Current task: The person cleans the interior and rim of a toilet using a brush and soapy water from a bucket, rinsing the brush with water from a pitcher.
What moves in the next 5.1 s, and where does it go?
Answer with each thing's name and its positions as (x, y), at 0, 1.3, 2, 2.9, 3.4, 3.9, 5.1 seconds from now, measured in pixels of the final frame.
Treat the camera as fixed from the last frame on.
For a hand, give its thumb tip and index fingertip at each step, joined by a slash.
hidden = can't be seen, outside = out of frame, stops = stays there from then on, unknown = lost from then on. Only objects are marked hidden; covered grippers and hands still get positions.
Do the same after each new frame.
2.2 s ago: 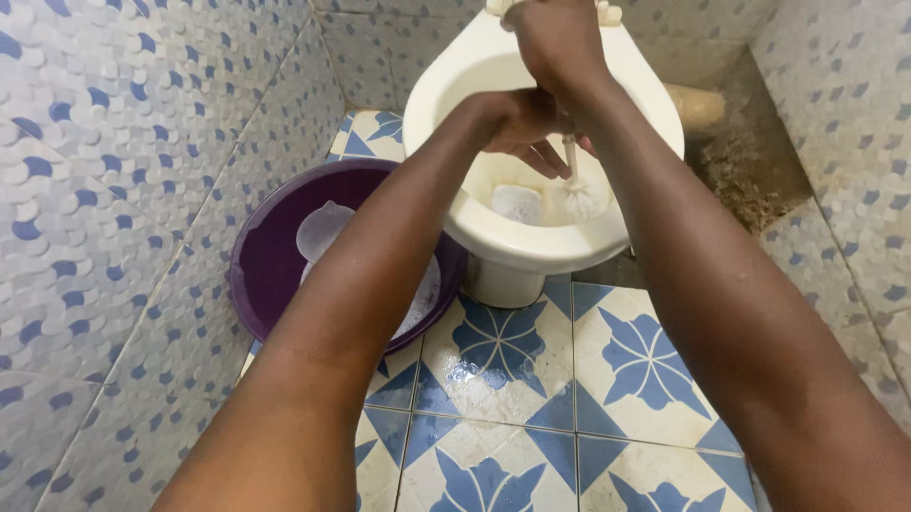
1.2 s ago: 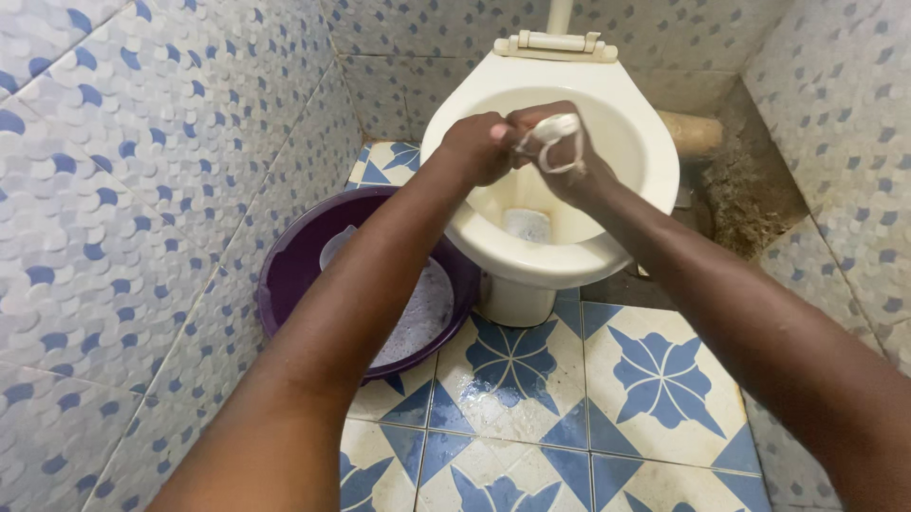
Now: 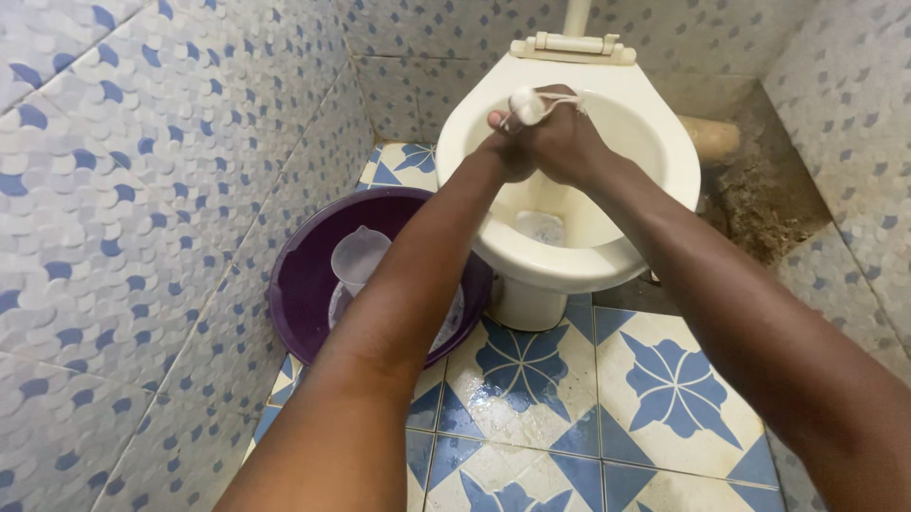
white toilet brush: (530, 139) (608, 161) (600, 134) (547, 125) (546, 91) (539, 132) (576, 76)
left hand: (549, 158)/(553, 147) (612, 151)/(615, 171) (591, 152)/(600, 150) (559, 159)/(563, 167) (578, 127)/(580, 105) (571, 173)/(579, 172) (544, 117)/(548, 115)
right hand: (505, 117)/(517, 132) (633, 26)/(633, 47) (627, 33)/(641, 56) (535, 22)/(541, 38) (530, 47)/(536, 67) (513, 79)/(514, 87) (597, 8)/(582, 41)

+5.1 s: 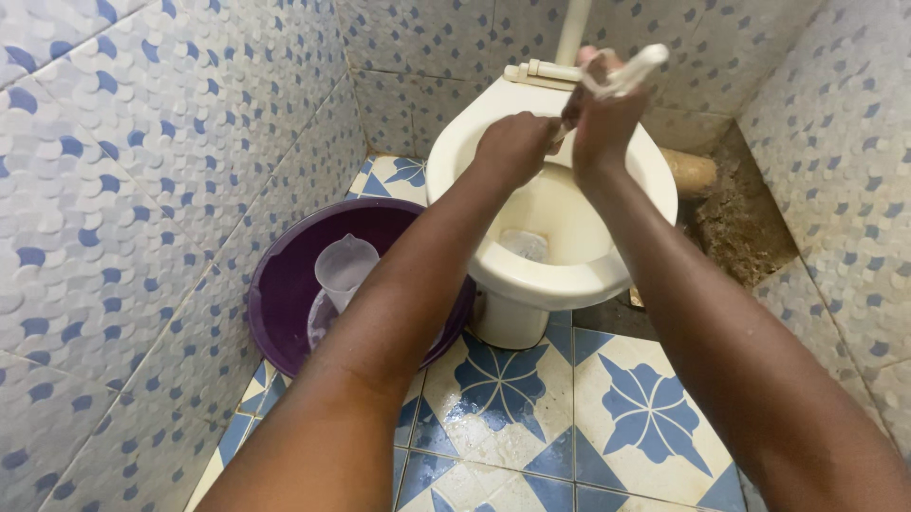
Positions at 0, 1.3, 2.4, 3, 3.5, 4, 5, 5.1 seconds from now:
white toilet brush: (574, 111) (560, 155) (580, 185) (558, 201) (575, 187) (595, 141) (614, 146) (617, 149)
left hand: (542, 147)/(545, 145) (558, 175)/(565, 167) (575, 193)/(568, 188) (554, 207)/(567, 207) (590, 186)/(589, 195) (596, 146)/(600, 151) (630, 143)/(627, 142) (629, 146)/(625, 147)
right hand: (595, 50)/(580, 79) (510, 114)/(528, 139) (586, 102)/(586, 127) (540, 126)/(553, 157) (552, 104)/(577, 142) (579, 69)/(588, 114) unknown

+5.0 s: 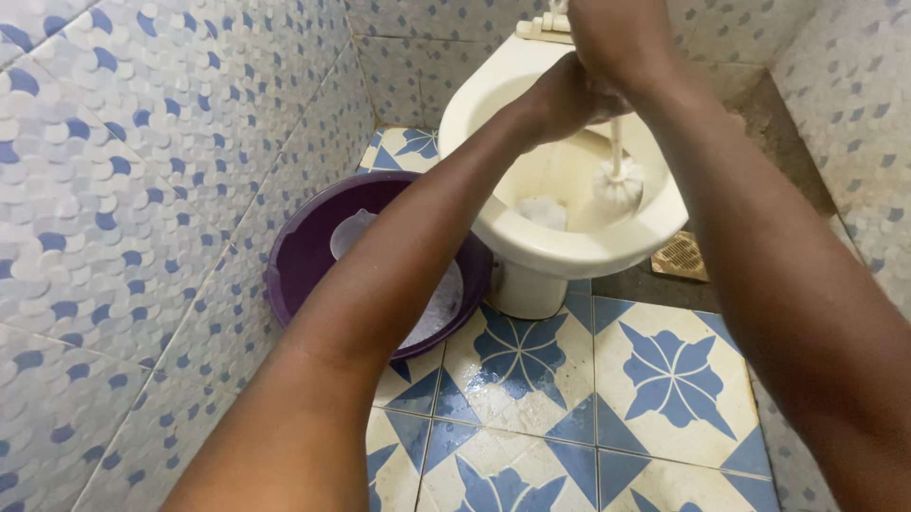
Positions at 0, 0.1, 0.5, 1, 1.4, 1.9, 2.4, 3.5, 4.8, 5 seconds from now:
white toilet brush: (613, 107) (617, 109) (585, 128) (617, 151) (606, 114) (574, 121) (601, 111) (589, 112) (568, 96) (566, 98)
left hand: (631, 101)/(627, 101) (629, 105)/(625, 106) (602, 140)/(614, 138) (630, 141)/(624, 164) (628, 117)/(610, 133) (581, 118)/(581, 119) (595, 121)/(588, 137) (594, 123)/(592, 118) (561, 105)/(569, 113) (553, 121)/(553, 130)

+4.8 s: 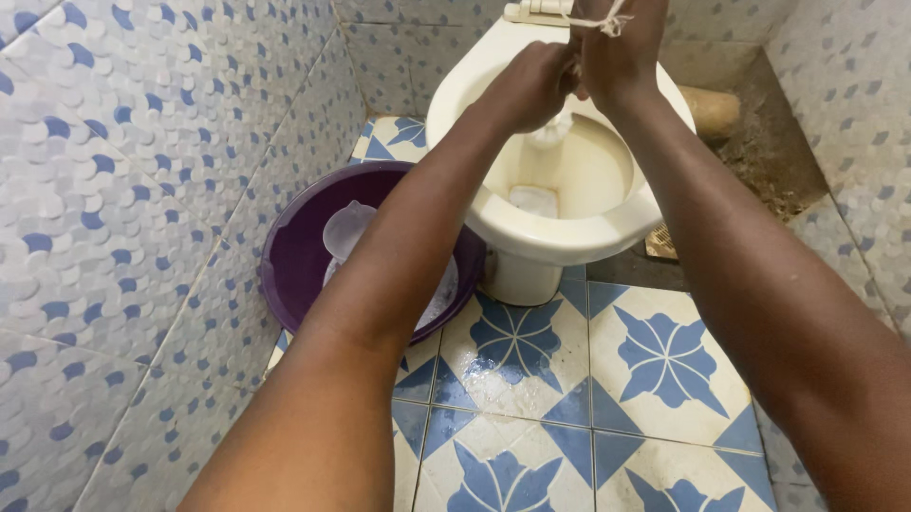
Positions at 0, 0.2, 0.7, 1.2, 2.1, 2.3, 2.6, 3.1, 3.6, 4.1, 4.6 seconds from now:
white toilet brush: (575, 71) (573, 73) (557, 127) (585, 107) (591, 96) (582, 110) (594, 161) (590, 118) (575, 98) (582, 138) (577, 122)
left hand: (568, 81)/(576, 90) (559, 99)/(559, 108) (573, 168)/(576, 167) (589, 123)/(591, 123) (612, 117)/(624, 104) (606, 115)/(615, 104) (609, 134)/(613, 176) (594, 97)/(611, 115) (599, 55)/(584, 114) (594, 108)/(607, 118) (588, 121)/(597, 110)
right hand: outside/(583, 23) outside/(628, 17) (544, 42)/(537, 54) (550, 23)/(564, 60) outside outside (607, 46)/(597, 61) outside/(581, 7) outside (590, 23)/(577, 37) (543, 15)/(540, 40)

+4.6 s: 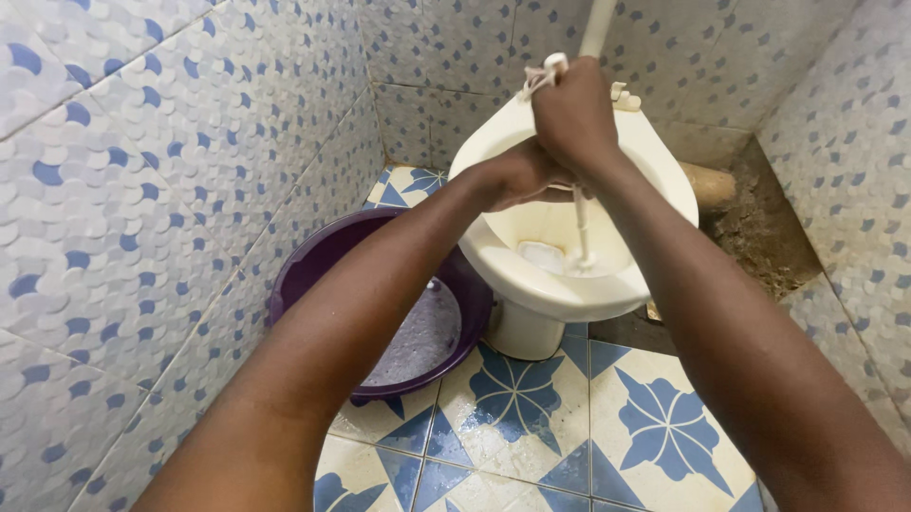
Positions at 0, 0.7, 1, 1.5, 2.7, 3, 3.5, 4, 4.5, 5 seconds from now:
white toilet brush: (574, 174) (550, 163) (553, 192) (562, 196) (559, 165) (565, 152) (548, 172) (547, 174) (547, 169) (541, 195)
left hand: (584, 173)/(592, 164) (606, 150)/(597, 129) (593, 167)/(587, 156) (584, 184)/(575, 199) (588, 148)/(575, 160) (583, 129)/(573, 139) (592, 172)/(594, 162) (571, 171)/(565, 180) (588, 177)/(577, 194) (578, 195)/(566, 217)
right hand: (551, 76)/(546, 97) (502, 76)/(504, 97) (496, 106)/(504, 122) (592, 84)/(592, 105) (587, 48)/(603, 80) (604, 37)/(611, 83) (509, 96)/(514, 115) (549, 87)/(556, 120) (522, 77)/(522, 105) (512, 96)/(508, 111)

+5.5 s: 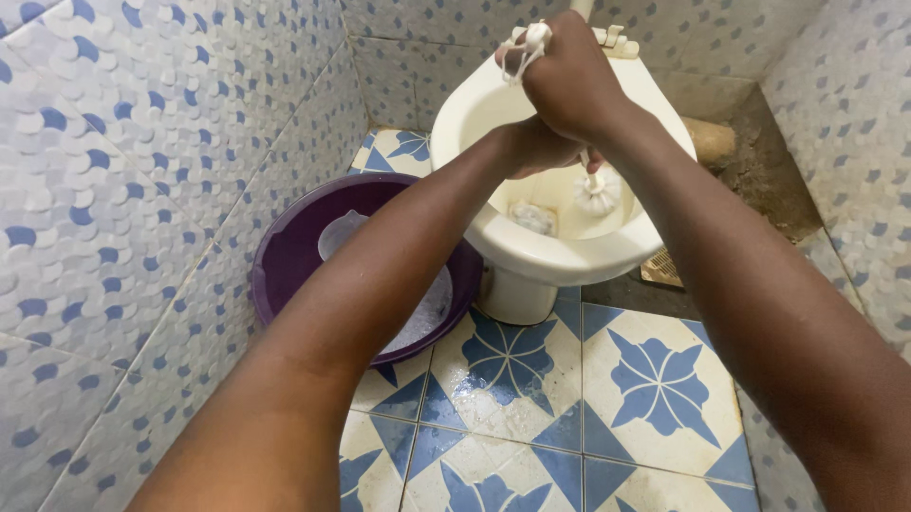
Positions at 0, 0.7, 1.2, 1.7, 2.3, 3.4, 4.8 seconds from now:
white toilet brush: (574, 125) (570, 168) (602, 161) (570, 167) (569, 154) (558, 156) (307, 60)
left hand: (607, 148)/(607, 156) (597, 189)/(581, 203) (624, 156)/(613, 184) (581, 175)/(581, 190) (577, 157)/(574, 153) (555, 167)/(562, 167) outside/(303, 16)
right hand: (507, 51)/(516, 54) (553, 76)/(568, 116) (606, 53)/(596, 68) (561, 85)/(574, 130) (561, 67)/(576, 114) (546, 72)/(561, 120) (298, 54)/(317, 38)

